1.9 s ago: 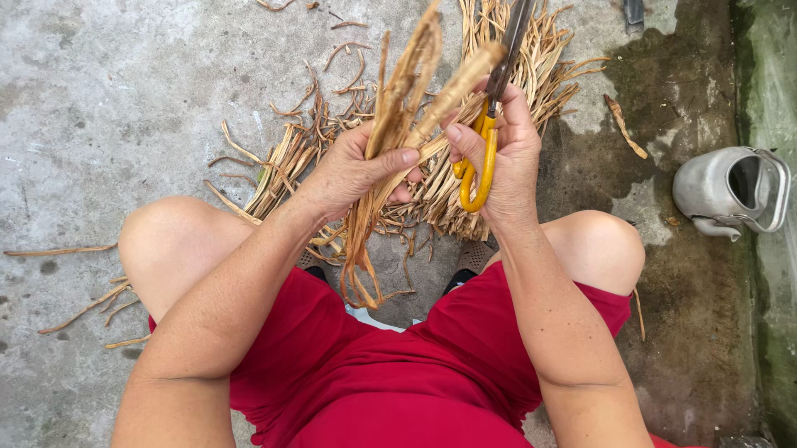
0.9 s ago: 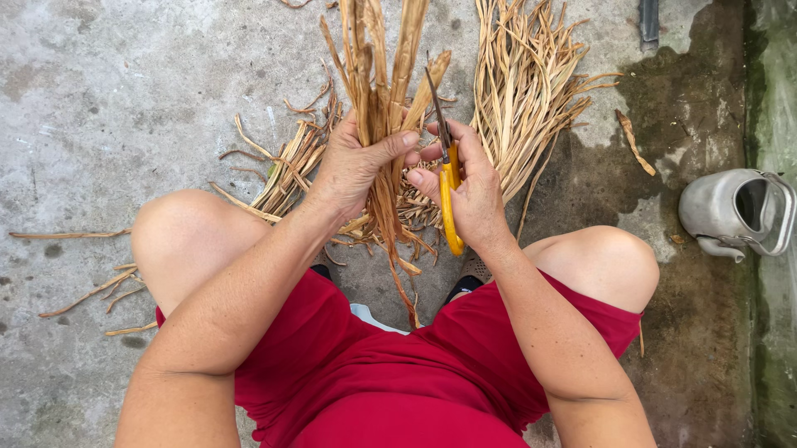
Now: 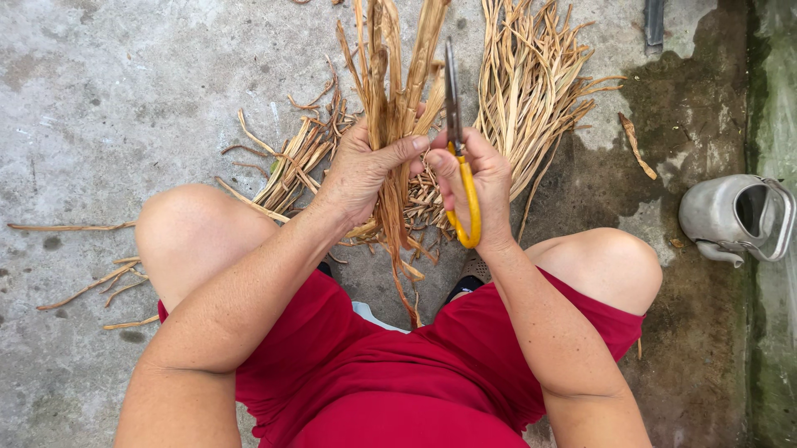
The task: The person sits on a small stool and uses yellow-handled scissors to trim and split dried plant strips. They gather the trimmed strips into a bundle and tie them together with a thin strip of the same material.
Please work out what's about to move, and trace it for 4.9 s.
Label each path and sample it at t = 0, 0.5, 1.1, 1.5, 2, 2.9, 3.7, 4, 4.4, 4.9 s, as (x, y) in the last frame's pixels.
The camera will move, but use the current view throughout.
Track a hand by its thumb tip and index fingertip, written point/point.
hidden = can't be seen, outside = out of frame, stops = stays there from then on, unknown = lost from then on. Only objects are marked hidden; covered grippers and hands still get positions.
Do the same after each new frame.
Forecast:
yellow-handled scissors: (458, 154) (453, 164) (469, 138) (535, 120) (487, 134) (456, 151) (541, 118) (550, 110) (512, 123) (442, 161)
bundle of dried plant strips: (390, 137) (383, 141) (416, 158) (408, 159) (391, 144) (385, 138) (413, 173) (409, 173) (402, 167) (374, 144)
left hand: (421, 140)/(420, 109) (404, 123)/(407, 94) (444, 173)/(448, 147) (440, 169)/(449, 147) (424, 143)/(426, 136) (411, 135)/(412, 126) (441, 217)/(453, 181) (433, 195)/(453, 156) (431, 171)/(443, 159) (400, 133)/(402, 118)
right hand: (429, 153)/(433, 143) (417, 175)/(436, 139) (431, 144)/(461, 108) (491, 124)/(522, 86) (449, 138)/(469, 106) (426, 148)/(434, 142) (491, 125)/(525, 83) (506, 118)/(534, 81) (466, 133)/(484, 98) (400, 178)/(428, 126)

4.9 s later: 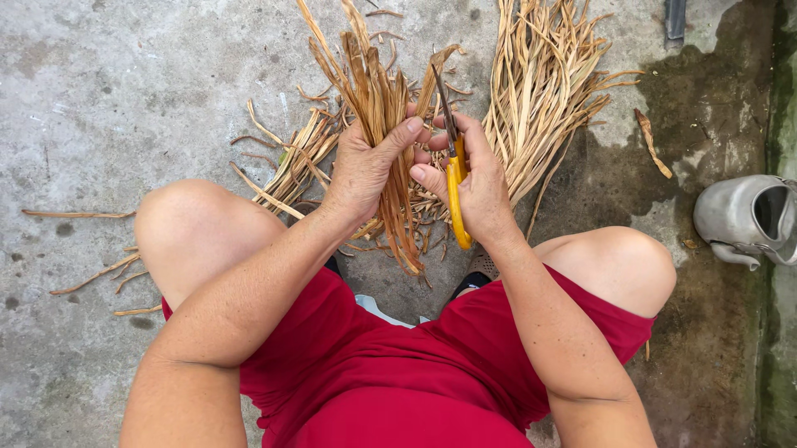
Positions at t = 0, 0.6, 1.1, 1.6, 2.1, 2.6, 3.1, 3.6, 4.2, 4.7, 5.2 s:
yellow-handled scissors: (453, 156) (450, 152) (462, 142) (464, 159) (466, 155) (453, 160) (442, 161) (445, 157) (474, 140) (475, 164) (476, 161)
left hand: (410, 126)/(413, 111) (411, 121)/(412, 111) (418, 135)/(421, 124) (423, 137)/(410, 111) (380, 106)/(422, 118) (402, 119)/(393, 102) (415, 121)/(405, 104) (413, 119)/(415, 114) (414, 125)/(412, 141) (403, 122)/(410, 158) (405, 126)/(399, 140)
right hand: (410, 172)/(439, 119) (417, 155)/(427, 141) (428, 140)/(438, 134) (428, 187)/(450, 144) (432, 171)/(442, 140) (416, 177)/(433, 141) (406, 173)/(426, 143) (417, 162)/(420, 147) (430, 153)/(454, 119) (437, 187)/(471, 131) (438, 183)/(471, 130)

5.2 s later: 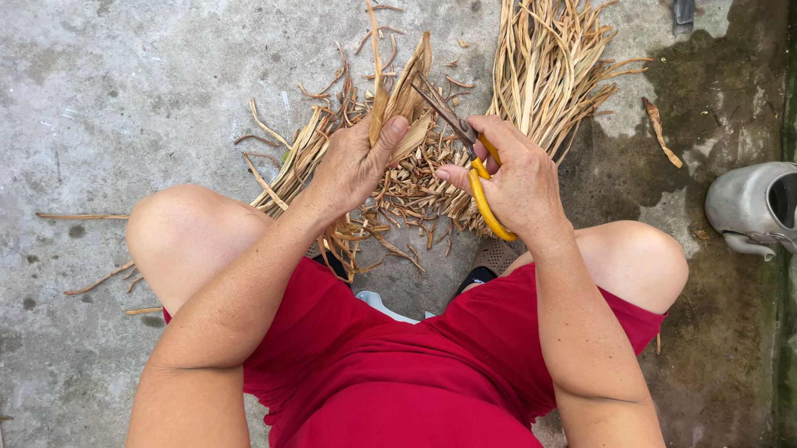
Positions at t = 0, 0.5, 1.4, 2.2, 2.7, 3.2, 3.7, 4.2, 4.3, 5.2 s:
yellow-handled scissors: (476, 154) (471, 155) (528, 105) (524, 113) (492, 132) (437, 165) (430, 158) (446, 144) (461, 135) (471, 158)
bundle of dried plant strips: (384, 137) (393, 136) (398, 166) (392, 164) (394, 154) (378, 137) stops
left hand: (403, 121)/(398, 135) (410, 132)/(407, 133) (420, 139)/(453, 147) (420, 154)/(441, 156) (430, 145)/(429, 139) (397, 105)/(396, 95) (401, 107)/(399, 102) (412, 116)/(412, 117) (411, 113)/(411, 111) (410, 130)/(393, 115)
right hand: (437, 177)/(469, 123) (431, 174)/(463, 139) (482, 121)/(504, 78) (489, 136)/(496, 93) (449, 133)/(469, 93) (398, 187)/(441, 117) (390, 182)/(437, 119) (413, 155)/(431, 127) (426, 141)/(444, 115) (433, 182)/(454, 142)

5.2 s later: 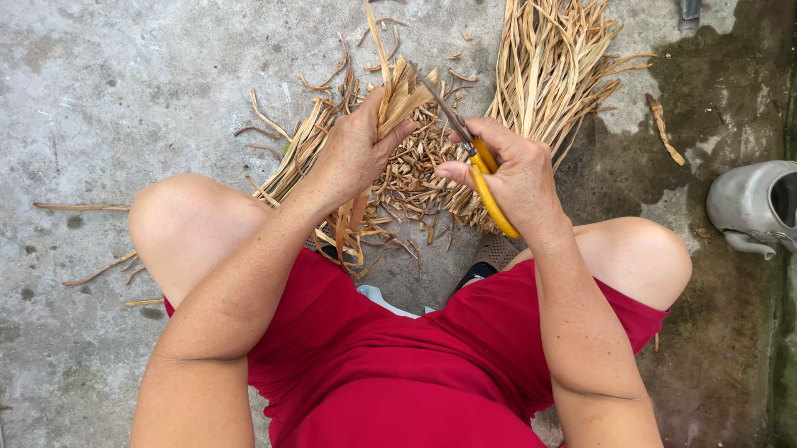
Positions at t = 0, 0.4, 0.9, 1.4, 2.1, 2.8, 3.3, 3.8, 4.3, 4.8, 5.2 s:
yellow-handled scissors: (474, 152) (506, 136) (494, 142) (528, 111) (489, 122) (727, 123) (692, 116) (524, 135) (423, 235) (498, 186) (483, 162)
bundle of dried plant strips: (384, 131) (399, 138) (400, 143) (416, 160) (430, 178) (340, 141) (337, 151) (402, 170) (322, 111) (311, 114) (355, 133)
left hand: (413, 123)/(396, 107) (428, 155)/(415, 118) (428, 156)/(408, 126) (446, 182)/(440, 157) (448, 205)/(456, 183) (378, 142)/(374, 124) (361, 109)/(361, 113) (420, 116)/(430, 126) (306, 38)/(310, 18) (323, 48)/(329, 45) (397, 111)/(401, 110)
right hand: (436, 176)/(458, 136) (467, 135)/(490, 91) (461, 154)/(479, 105) (491, 115)/(507, 83) (459, 139)/(466, 102) (786, 80)/(771, 87) (690, 84)/(720, 63) (488, 155)/(501, 109) (412, 250)/(400, 231) (465, 193)/(475, 138) (455, 191)/(464, 144)

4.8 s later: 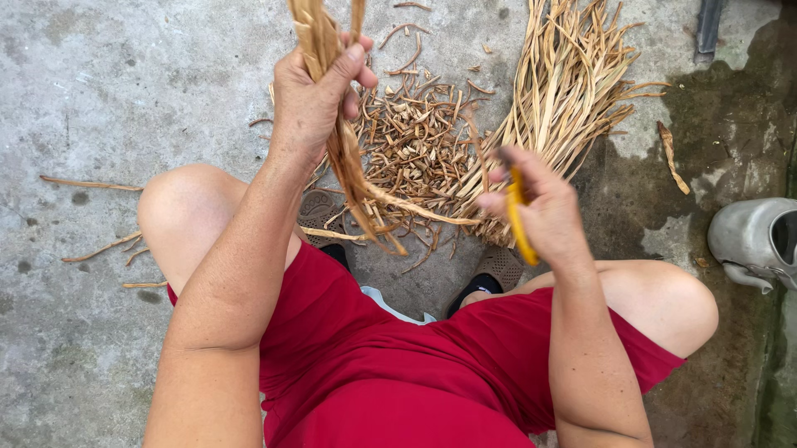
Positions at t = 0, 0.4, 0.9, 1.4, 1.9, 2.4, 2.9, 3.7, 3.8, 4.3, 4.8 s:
yellow-handled scissors: (513, 199) (501, 175) (515, 166) (524, 169) (541, 170) (494, 185) (505, 175) (523, 143) (545, 144) (472, 162) (423, 258)
bundle of dried plant strips: (336, 112) (378, 135) (392, 135) (404, 141) (416, 161) (413, 162) (416, 163) (487, 145) (504, 136) (424, 152) (361, 132)
left hand: (356, 49)/(361, 46) (422, 117)/(425, 116) (432, 130)/(434, 129) (437, 152)/(441, 138) (447, 182)/(451, 153) (451, 177)/(447, 163) (456, 163)/(447, 161) unknown
right hand: (480, 203)/(494, 150) (470, 200)/(483, 155) (482, 177)/(493, 147) (483, 177)/(502, 135) (492, 190)/(517, 135) (472, 204)/(493, 152) (471, 191)/(493, 137) (481, 111)/(513, 82) (507, 100)/(550, 77) (425, 194)/(442, 168) (396, 261)/(392, 241)

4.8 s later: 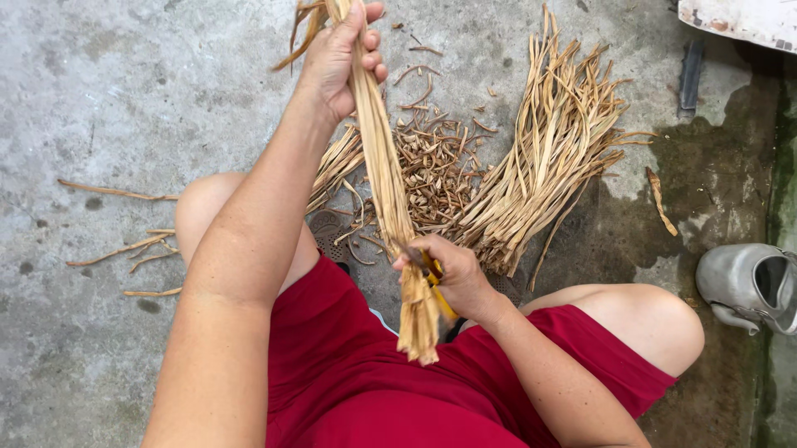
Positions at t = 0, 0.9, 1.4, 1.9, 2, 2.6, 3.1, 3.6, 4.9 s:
yellow-handled scissors: (431, 276) (472, 189) (462, 196) (544, 190) (535, 198) (497, 217) (540, 188) (451, 216) (439, 222)
bundle of dried plant strips: (380, 156) (407, 138) (421, 146) (407, 131) (411, 137) (422, 178) (334, 123) (281, 93) (296, 111)
left hand: (359, 6)/(381, 15) (446, 128)/(446, 123) (454, 147)/(454, 141) (417, 139)/(415, 144) (413, 148)/(407, 152) (417, 196)/(434, 176) (341, 129)/(345, 140) (264, 73)/(306, 82) (285, 123)/(306, 112)
right hand: (404, 279)/(403, 258) (450, 217)/(480, 167) (442, 220)/(471, 177) (509, 215)/(526, 161) (502, 226)/(517, 171) (470, 243)/(475, 196) (527, 190)/(514, 166) (441, 217)/(428, 203) (427, 221)/(412, 207)

